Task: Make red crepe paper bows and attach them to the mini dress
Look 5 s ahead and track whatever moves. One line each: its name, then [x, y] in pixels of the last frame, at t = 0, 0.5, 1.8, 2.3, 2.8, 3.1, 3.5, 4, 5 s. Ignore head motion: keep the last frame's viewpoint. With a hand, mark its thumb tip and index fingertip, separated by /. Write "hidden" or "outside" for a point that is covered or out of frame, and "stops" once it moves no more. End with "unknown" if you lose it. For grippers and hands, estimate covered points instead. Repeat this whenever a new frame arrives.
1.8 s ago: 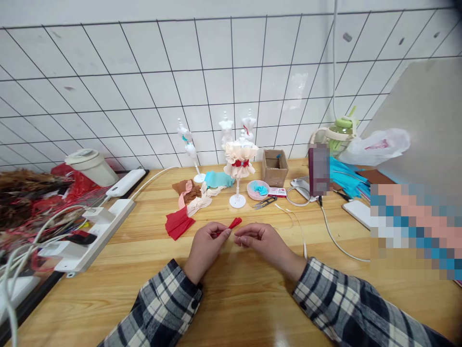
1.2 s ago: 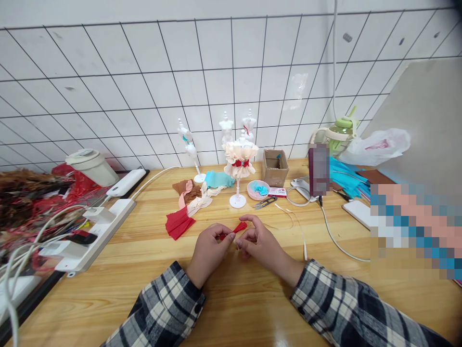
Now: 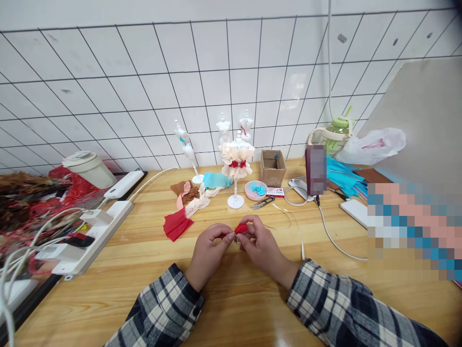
left hand: [234, 234]/[235, 240] [231, 232]/[233, 235] [232, 255]/[233, 262] [234, 235]/[233, 241] [239, 241]/[240, 245] [239, 245]/[240, 252] [241, 241]/[241, 248] [238, 239]/[241, 234] [236, 235]/[237, 237]
right hand: [238, 237]/[241, 226] [238, 238]/[234, 238] [243, 251]/[245, 255] [240, 245]/[238, 244] [235, 241]/[237, 241] [235, 245]/[240, 244] [237, 239]/[244, 235] [239, 234]/[243, 232] [239, 249]/[235, 213]

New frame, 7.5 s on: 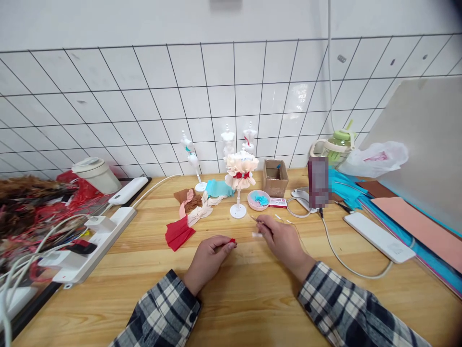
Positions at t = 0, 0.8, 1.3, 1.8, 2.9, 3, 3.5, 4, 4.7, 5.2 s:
red crepe paper bow: [232, 242] [232, 240] [232, 242] [231, 230] [238, 245] [238, 244] [238, 246] [236, 245] [239, 249] [234, 250]
black thread snips: [258, 222] [299, 198] [333, 210] hidden hidden hidden hidden hidden hidden hidden
left hand: [234, 244]/[237, 246] [233, 244]/[235, 249] [234, 244]/[235, 250] [237, 232]/[236, 239] [242, 249]/[242, 254] [241, 248]/[242, 253] [240, 249]/[241, 256] [241, 250]/[241, 259] [242, 252]/[241, 261] [239, 246]/[243, 250]
right hand: [260, 224]/[257, 222] [292, 204]/[289, 201] [319, 203]/[333, 189] [250, 232]/[248, 240] [241, 248]/[243, 256] [242, 248]/[243, 255] [240, 251]/[241, 258] [240, 251]/[245, 260] [241, 249]/[245, 262] [243, 242]/[244, 251]

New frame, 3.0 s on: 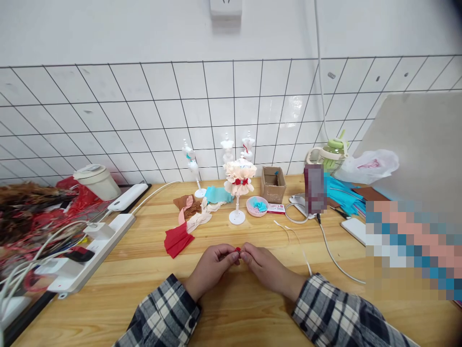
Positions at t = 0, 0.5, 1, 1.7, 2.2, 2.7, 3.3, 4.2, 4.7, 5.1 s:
black thread snips: hidden hidden hidden hidden hidden [247, 251] [253, 243] [254, 248] [241, 249] [240, 249]
left hand: [240, 255]/[242, 260] [239, 256]/[240, 262] [240, 256]/[240, 266] [241, 259]/[240, 268] [238, 253]/[242, 257] [237, 246]/[243, 246] [239, 255]/[241, 244] [240, 262]/[245, 268] [236, 250]/[238, 254] [237, 249]/[239, 253]
right hand: [241, 254]/[242, 262] [240, 257]/[240, 265] [239, 257]/[244, 267] [240, 255]/[244, 269] [243, 249]/[244, 258] [235, 265]/[232, 251] [243, 252]/[244, 249] [244, 253]/[246, 256] [243, 249]/[243, 263] [242, 252]/[240, 260]

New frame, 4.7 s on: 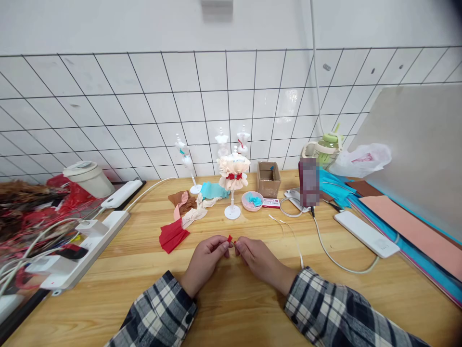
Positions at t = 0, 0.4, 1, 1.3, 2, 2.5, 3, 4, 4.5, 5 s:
red crepe paper bow: [230, 240] [230, 240] [231, 242] [232, 242] [224, 233] [218, 234] [218, 234] [217, 234] [217, 229] [218, 230]
black thread snips: [235, 243] [234, 243] hidden hidden [252, 234] hidden hidden hidden [269, 235] [269, 235]
tiny red paper scrap: hidden hidden hidden hidden [231, 246] [231, 246] [231, 246] [231, 246] [231, 246] [233, 256]
left hand: [230, 244]/[232, 248] [231, 243]/[233, 247] [232, 246]/[234, 248] [232, 246]/[234, 249] [224, 237]/[228, 235] [224, 239]/[224, 228] [224, 239]/[227, 228] [223, 239]/[224, 228] [221, 235]/[220, 225] [221, 235]/[222, 226]
right hand: [237, 243]/[237, 256] [236, 246]/[234, 253] [234, 247]/[236, 256] [234, 246]/[236, 257] [242, 235]/[246, 241] [248, 221]/[243, 211] [247, 214]/[242, 201] [249, 220]/[247, 220] [236, 244]/[235, 246] [240, 251]/[239, 253]

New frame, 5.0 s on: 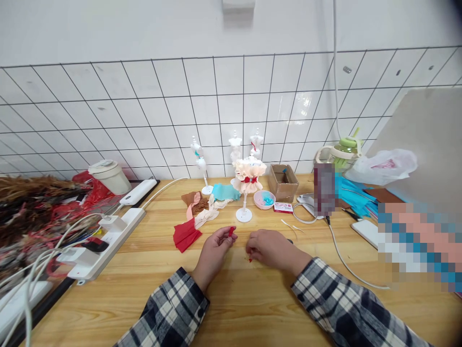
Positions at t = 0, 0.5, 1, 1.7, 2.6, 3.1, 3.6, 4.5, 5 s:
red crepe paper bow: [231, 232] [233, 234] [232, 232] [242, 241] [245, 247] [245, 245] [247, 245] [249, 241] [247, 239]
left hand: [235, 238]/[235, 228] [236, 238]/[237, 229] [235, 238]/[236, 229] [246, 248]/[240, 225] [248, 246]/[248, 246] [248, 246]/[245, 246] [250, 247]/[247, 247] [256, 253]/[256, 249] [243, 237]/[234, 225]
right hand: [253, 254]/[252, 256] [269, 202]/[266, 204] [288, 175]/[286, 174] [249, 243]/[247, 236] [249, 244]/[251, 246] [249, 246]/[249, 245] [251, 245]/[251, 245] [252, 238]/[253, 238] [253, 237]/[254, 236]

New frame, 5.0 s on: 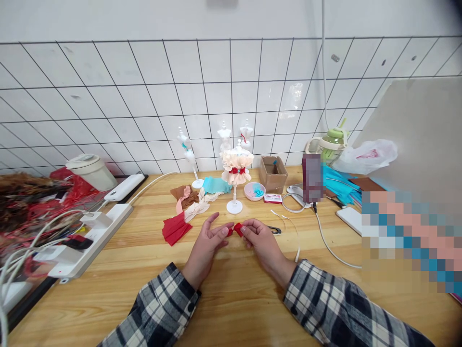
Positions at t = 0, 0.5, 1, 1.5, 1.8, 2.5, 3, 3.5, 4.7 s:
red crepe paper bow: [235, 229] [235, 231] [237, 229] [224, 230] [235, 242] [232, 232] [227, 232] [236, 244] [228, 235]
left hand: [231, 228]/[222, 217] [241, 239]/[240, 237] [236, 235]/[236, 235] [226, 227]/[227, 225] [239, 240]/[236, 239] [233, 234]/[234, 232] [229, 230]/[231, 233] [241, 243]/[241, 245] [236, 239]/[230, 221]
right hand: [240, 227]/[243, 227] [239, 230]/[241, 229] [243, 224]/[245, 225] [239, 230]/[241, 230] [239, 232]/[236, 230] [239, 230]/[242, 232] [235, 236]/[238, 237] stops

